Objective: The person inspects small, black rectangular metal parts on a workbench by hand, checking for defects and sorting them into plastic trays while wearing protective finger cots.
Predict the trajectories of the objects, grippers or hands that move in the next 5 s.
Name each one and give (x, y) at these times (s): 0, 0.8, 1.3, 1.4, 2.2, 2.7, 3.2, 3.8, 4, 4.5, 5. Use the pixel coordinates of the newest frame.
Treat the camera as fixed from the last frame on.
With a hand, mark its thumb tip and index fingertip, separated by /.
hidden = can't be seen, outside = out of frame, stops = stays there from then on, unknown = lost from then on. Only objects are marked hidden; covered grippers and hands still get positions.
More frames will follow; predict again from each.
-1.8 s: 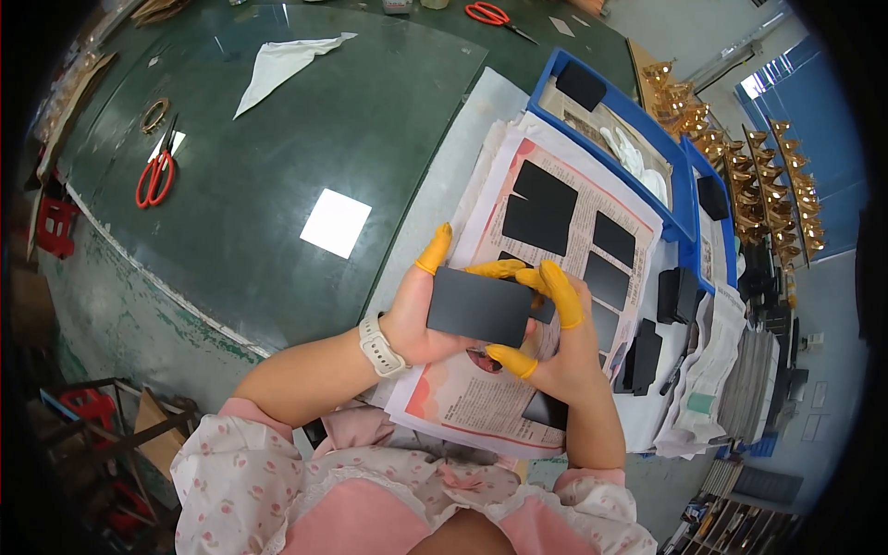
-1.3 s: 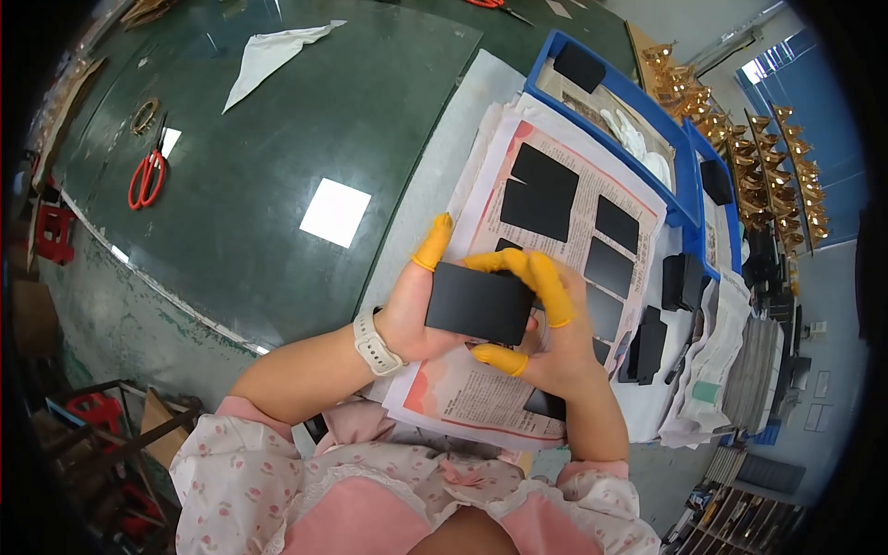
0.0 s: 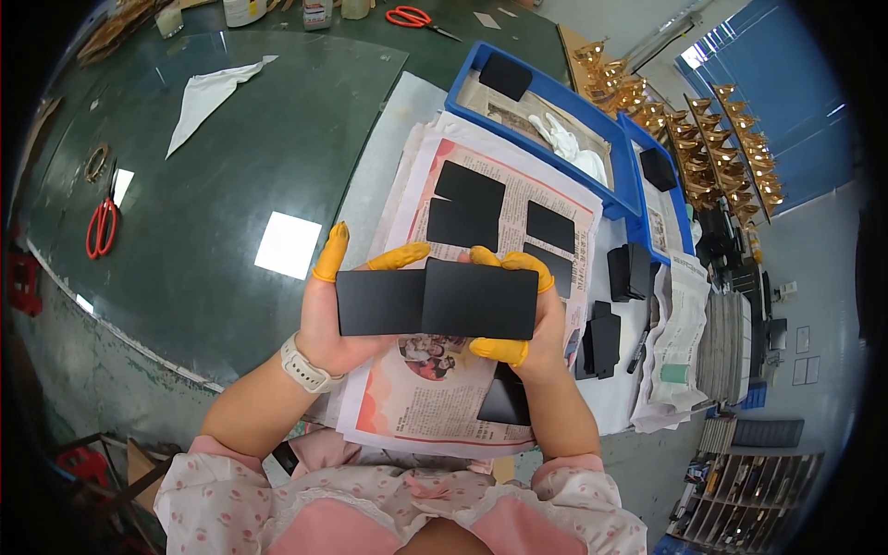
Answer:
stack of black metal plates: (384, 301) (406, 322) (401, 314) (400, 315) (413, 330) (392, 309) (398, 308) (396, 301) stops
black rectangular metal plate: (480, 298) (411, 314) (404, 305) (403, 305) (415, 327) (397, 302) (400, 302) (398, 300) (395, 303) stops
left hand: (325, 216)/(420, 238) (354, 231)/(445, 262) (346, 231)/(434, 253) (344, 233)/(430, 249) (367, 239)/(446, 274) (339, 226)/(424, 251) (339, 224)/(424, 245) (330, 219)/(421, 239) stops
right hand: (459, 349)/(492, 250) (410, 351)/(452, 250) (423, 397)/(453, 263) (415, 391)/(431, 273) (404, 369)/(425, 266) (415, 390)/(409, 298) (408, 355)/(442, 255) (419, 332)/(440, 255) (418, 334)/(433, 257) (414, 335)/(431, 255) (425, 326)/(454, 243)

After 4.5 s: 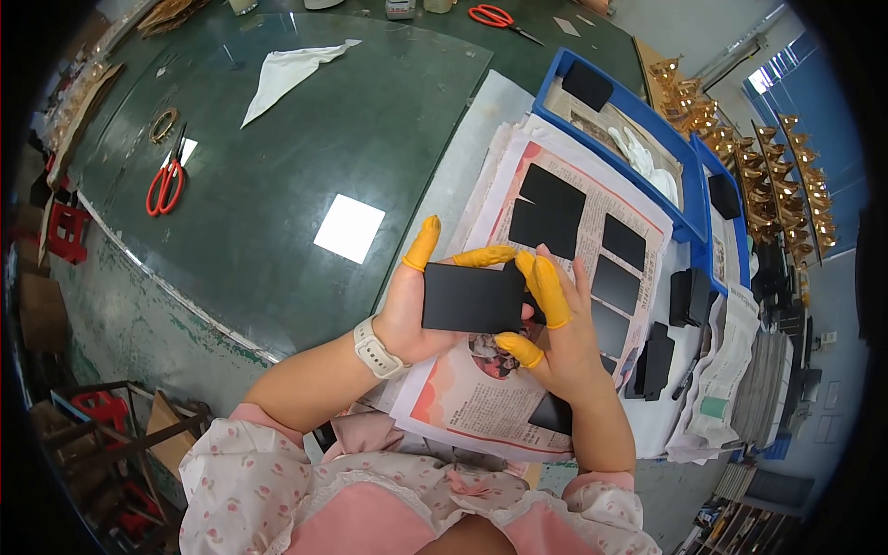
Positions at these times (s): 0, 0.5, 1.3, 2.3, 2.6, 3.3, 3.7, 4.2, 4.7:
stack of black metal plates: (473, 298) (470, 297) (446, 268) (445, 267) (443, 265) (473, 318) (475, 314) (474, 317) (475, 322)
black rectangular metal plate: (473, 298) (470, 297) (446, 268) (445, 267) (443, 265) hidden hidden hidden hidden
black rectangular metal plate: (533, 300) (533, 300) (533, 300) (529, 300) (554, 283) (480, 309) (476, 306) (473, 308) (479, 313)
left hand: (418, 207)/(507, 239) (416, 202)/(509, 239) (382, 189)/(474, 206) (379, 188)/(474, 202) (375, 188)/(471, 200) (429, 218)/(526, 263) (425, 224)/(508, 262) (431, 221)/(514, 263) (439, 226)/(519, 273)
right hand: (487, 333)/(516, 256) (500, 325)/(540, 247) (523, 331)/(548, 288) (530, 325)/(554, 250) (547, 309)/(590, 244) (493, 356)/(529, 265) (471, 413)/(472, 358) (517, 354)/(545, 294) (501, 336)/(552, 252)

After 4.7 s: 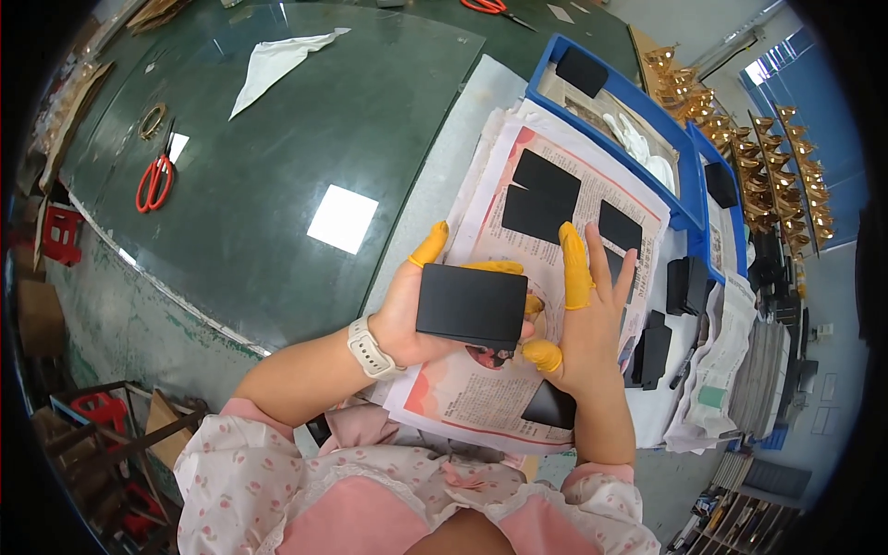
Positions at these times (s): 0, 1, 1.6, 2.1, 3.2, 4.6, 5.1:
stack of black metal plates: (469, 311) (465, 315) (469, 307) (463, 302) (444, 282) (466, 285) (517, 284)
black rectangular metal plate: hidden hidden hidden hidden (444, 282) (466, 285) (517, 284)
black rectangular metal plate: (472, 302) (466, 304) (469, 304) (466, 299) (532, 304) (471, 328) (502, 316)
left hand: (430, 212)/(514, 260) (426, 209)/(519, 259) (428, 205)/(521, 251) (426, 208)/(505, 246) (411, 194)/(493, 228) (419, 201)/(516, 241) (429, 206)/(518, 253)
right hand: (496, 326)/(548, 238) (501, 343)/(559, 249) (479, 345)/(538, 249) (454, 373)/(452, 308) (512, 356)/(572, 254) (466, 351)/(487, 290) (499, 344)/(536, 257)

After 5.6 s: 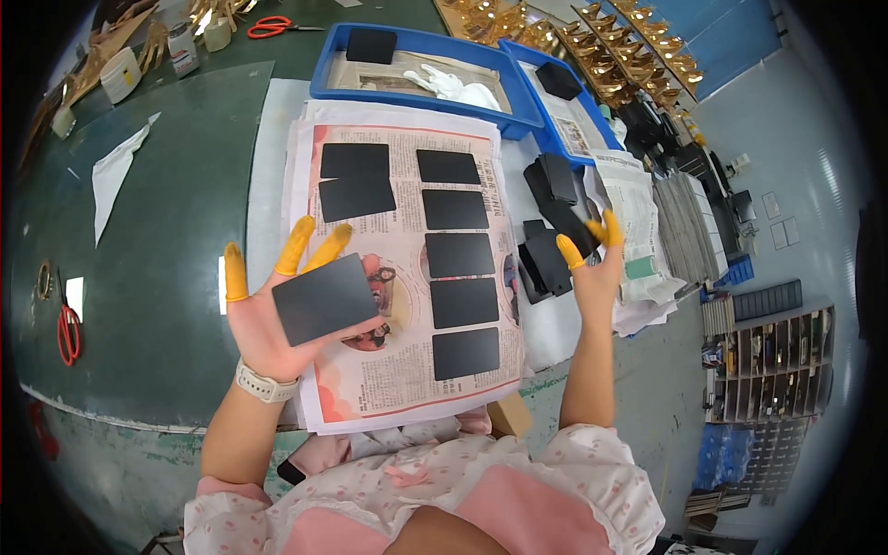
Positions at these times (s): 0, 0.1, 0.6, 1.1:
black rectangular metal plate: (566, 228) (553, 249) (553, 249) (542, 260)
right hand: (548, 239)/(593, 206) (550, 250)/(592, 229) (519, 267)/(562, 244) (518, 270)/(557, 232)

